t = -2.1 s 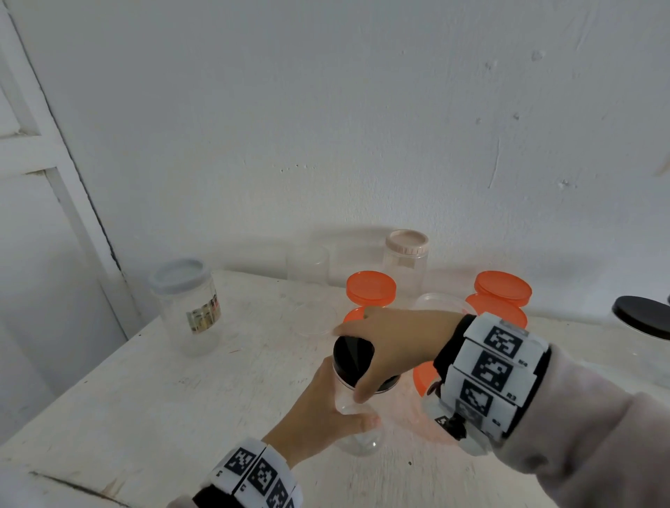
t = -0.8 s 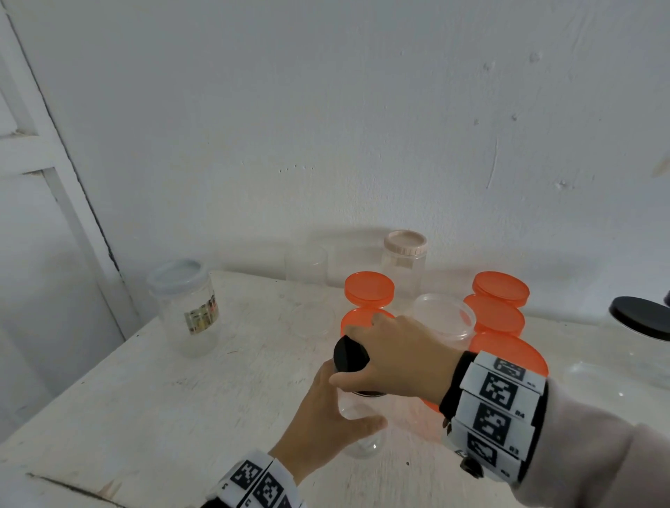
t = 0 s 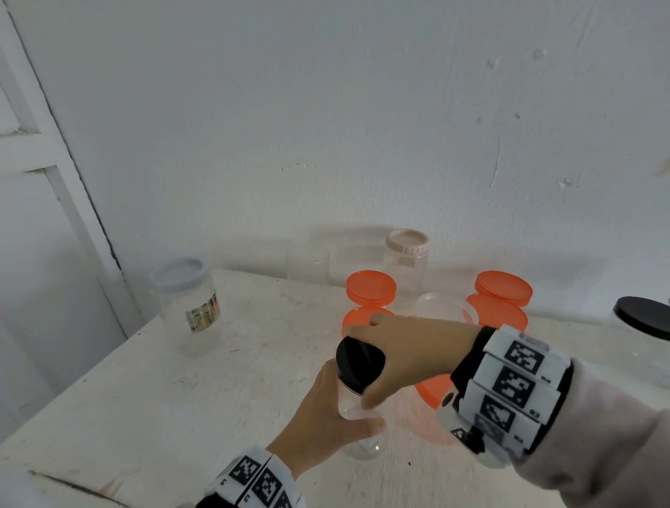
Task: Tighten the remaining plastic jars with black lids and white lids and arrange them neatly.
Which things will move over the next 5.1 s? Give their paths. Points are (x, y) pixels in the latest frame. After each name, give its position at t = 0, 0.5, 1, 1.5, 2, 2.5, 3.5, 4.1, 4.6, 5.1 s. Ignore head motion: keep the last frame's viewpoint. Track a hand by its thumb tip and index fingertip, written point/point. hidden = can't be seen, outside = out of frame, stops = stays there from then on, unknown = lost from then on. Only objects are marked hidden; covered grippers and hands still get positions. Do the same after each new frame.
clear jar with black lid: (364, 398) (364, 399) (366, 400) (368, 399) (369, 400) (371, 400) (370, 400) (373, 399) (373, 386) (373, 378)
left hand: (390, 423)/(362, 352) (390, 423)/(366, 355) (394, 426)/(367, 357) (394, 428)/(370, 358) (394, 424)/(367, 356) (398, 427)/(371, 356) (400, 427)/(370, 358) (407, 426)/(368, 354) (324, 378)/(334, 347) (330, 329)/(318, 305)
right hand: (352, 399)/(345, 344) (352, 399)/(356, 352) (353, 399)/(343, 335) (341, 386)/(366, 348) (350, 396)/(351, 337) (341, 384)/(370, 348) (337, 373)/(370, 347) (345, 379)/(351, 335) (340, 383)/(347, 325) (336, 395)/(343, 337)

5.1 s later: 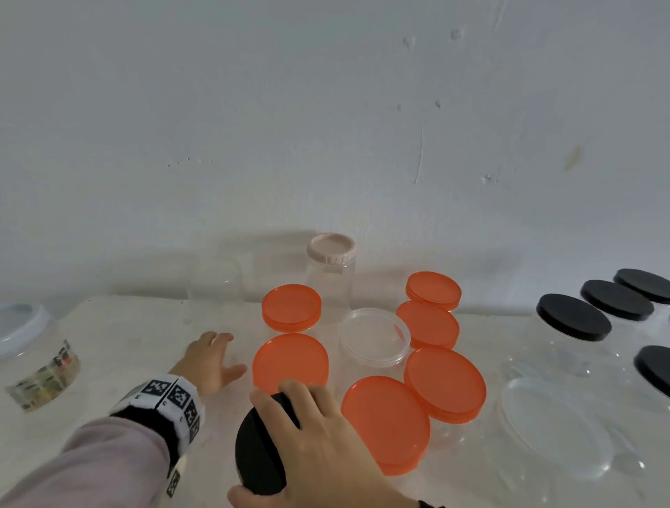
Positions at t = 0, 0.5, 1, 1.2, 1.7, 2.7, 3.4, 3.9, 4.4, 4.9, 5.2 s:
clear jar with black lid: (276, 466) (273, 466) (463, 267) (510, 269) (488, 337) hidden hidden (492, 343) stops
translucent round lid: (223, 356) (219, 372) (192, 420) (189, 436) (182, 452) (178, 427) (165, 400) (125, 394) (46, 390) (45, 395) (72, 389)
clear plastic jar: (217, 287) (217, 287) (217, 287) (217, 287) (217, 287) (215, 275) (213, 287) (209, 310) (181, 376) (184, 461) (190, 470)
left hand: (246, 362)/(230, 332) (231, 381)/(224, 352) (200, 453)/(193, 394) (195, 467)/(195, 388) (201, 467)/(192, 406) (185, 452)/(174, 384) (192, 410)/(158, 351) (155, 415)/(106, 352) (67, 415)/(29, 356) (54, 420)/(45, 355) (86, 413)/(72, 353)
right hand: (230, 494)/(244, 395) (259, 476)/(247, 401) (482, 270)/(501, 198) (507, 273)/(532, 217) (473, 339)/(473, 290) (209, 277)/(225, 252) (189, 309)/(215, 262) (172, 331)/(206, 265) (142, 419)/(208, 318) (203, 482)/(225, 492) outside

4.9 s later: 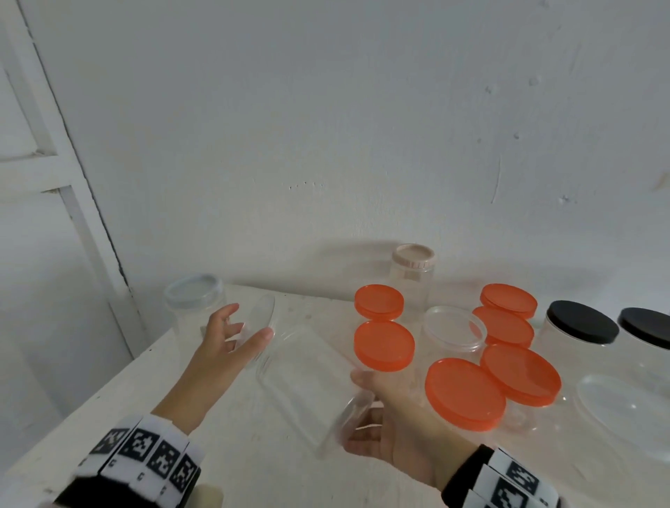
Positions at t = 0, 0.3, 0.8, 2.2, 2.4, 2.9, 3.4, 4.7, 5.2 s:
translucent round lid: (251, 320) (261, 319) (287, 341) (321, 380) (321, 381) (325, 382) (325, 383) (331, 380) (330, 380)
clear plastic jar: (314, 390) (320, 396) (317, 398) (323, 411) (325, 412) (328, 410) stops
left hand: (267, 330)/(243, 301) (279, 331)/(256, 302) (304, 356)/(273, 314) (331, 438)/(306, 352) (340, 432)/(325, 361) (342, 428)/(319, 360) (343, 429)/(320, 358) (351, 427)/(344, 358) (348, 430)/(325, 362)
right hand: (346, 384)/(350, 406) (339, 420)/(341, 421) (324, 451)/(343, 387) (324, 420)/(322, 335) (309, 420)/(303, 348) (317, 419)/(296, 357) (314, 419)/(295, 357) (296, 406)/(315, 355) (315, 417)/(298, 354)

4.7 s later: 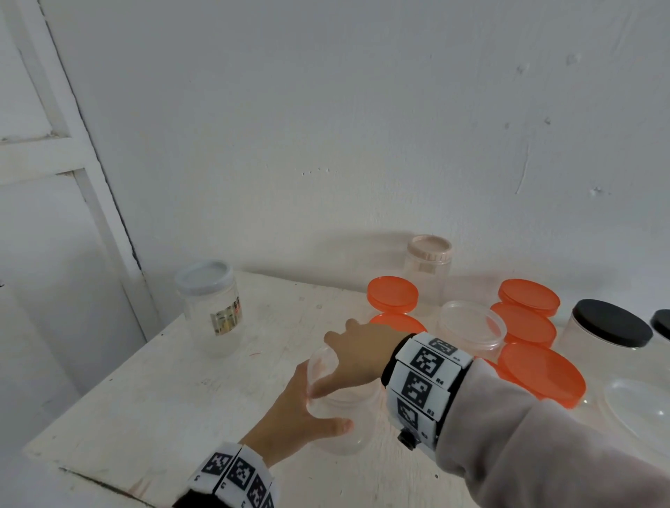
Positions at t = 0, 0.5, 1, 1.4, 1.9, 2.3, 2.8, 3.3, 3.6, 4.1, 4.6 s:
clear plastic jar: (342, 403) (343, 404) (347, 402) (350, 390) stops
labelled jar with pale blue lid: (211, 308) (211, 308) (211, 308) (211, 308) (188, 293) (200, 287) (222, 293) (248, 296) (255, 295) (252, 249) (261, 248)
clear jar with pale pink lid: (427, 272) (427, 272) (427, 272) (424, 264) (427, 265) (425, 261) (394, 255) (321, 262) (318, 262) (298, 251) (296, 251)
left hand: (363, 423)/(358, 352) (360, 425)/(338, 355) (362, 428)/(340, 356) (311, 398)/(291, 333) (199, 291)/(147, 290) (210, 280)/(204, 276) (230, 276)/(209, 294) (256, 281)/(235, 307) (258, 291)/(247, 307) (266, 268)/(228, 253) (275, 266)/(239, 254)
right hand: (307, 399)/(327, 347) (327, 411)/(310, 345) (323, 381)/(317, 331) (405, 256)/(422, 234) (403, 255)/(426, 226) (415, 265)/(418, 237) (381, 259)/(377, 229) (303, 255)/(307, 231) (307, 257)/(311, 235) (282, 243)/(301, 221) (283, 246)/(301, 223)

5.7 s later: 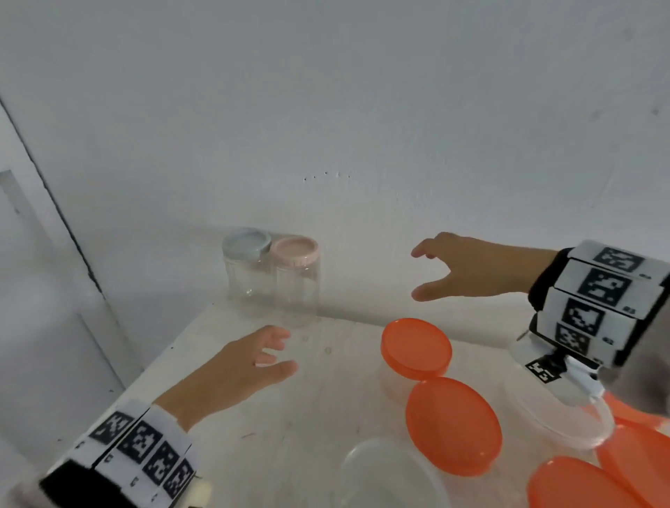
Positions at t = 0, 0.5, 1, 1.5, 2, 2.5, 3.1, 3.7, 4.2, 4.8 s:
translucent round lid: (394, 482) (376, 480) (336, 385) (337, 291) (349, 287) (345, 283) stops
clear plastic jar: (392, 492) outside (343, 409) (341, 308) (350, 305) (345, 302) stops
clear jar with translucent white lid: (550, 421) (548, 412) (545, 406) (482, 314) (412, 300) (402, 300) (398, 306) stops
medium jar with orange lid: (449, 440) (449, 440) (449, 440) (449, 440) (449, 440) (449, 440) (449, 440) (444, 437) (456, 456) (477, 399)
left hand: (299, 364)/(295, 334) outside/(407, 431) (366, 455)/(344, 345) (368, 315)/(325, 272) (371, 304)/(333, 274) (360, 303)/(330, 271) (401, 327)/(390, 292) (472, 419)/(433, 355) (495, 499)/(472, 395) (515, 447)/(485, 352)
right hand: (408, 294)/(408, 254) (546, 448)/(512, 354) (550, 453)/(507, 359) (461, 326)/(481, 274) (390, 304)/(413, 267) (384, 304)/(404, 274) (500, 297)/(492, 262) outside outside outside

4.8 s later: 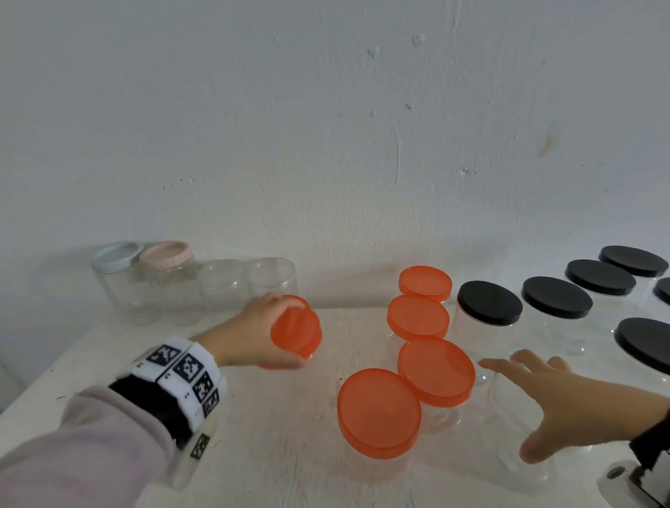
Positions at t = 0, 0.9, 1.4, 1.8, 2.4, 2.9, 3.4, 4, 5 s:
medium jar with orange lid: (291, 339) (277, 289) (308, 277) (324, 262) stops
small jar with orange lid: (290, 310) (290, 310) (313, 315) (329, 299) stops
large jar with orange lid: (378, 426) (378, 426) (378, 426) (378, 426) (378, 426) (375, 433) (341, 478) (334, 494) (447, 349)
wide clear jar with translucent white lid: (530, 424) (531, 419) (533, 409) (533, 411) (533, 412) (540, 425) (371, 344) (346, 378) (348, 376)
left hand: (308, 365)/(308, 305) (300, 309)/(243, 269) (326, 321)/(287, 289) (340, 301)/(298, 277) (353, 317)/(334, 304) (403, 463)/(379, 362) outside/(343, 399) outside/(329, 409) (365, 391)/(342, 318)
right hand: (520, 459)/(473, 353) (505, 444)/(516, 344) (498, 453)/(510, 344) (508, 423)/(520, 343) (496, 438)/(513, 343) (520, 472)/(520, 354) (339, 363)/(370, 283) (329, 394)/(340, 320) (444, 387)/(455, 297)

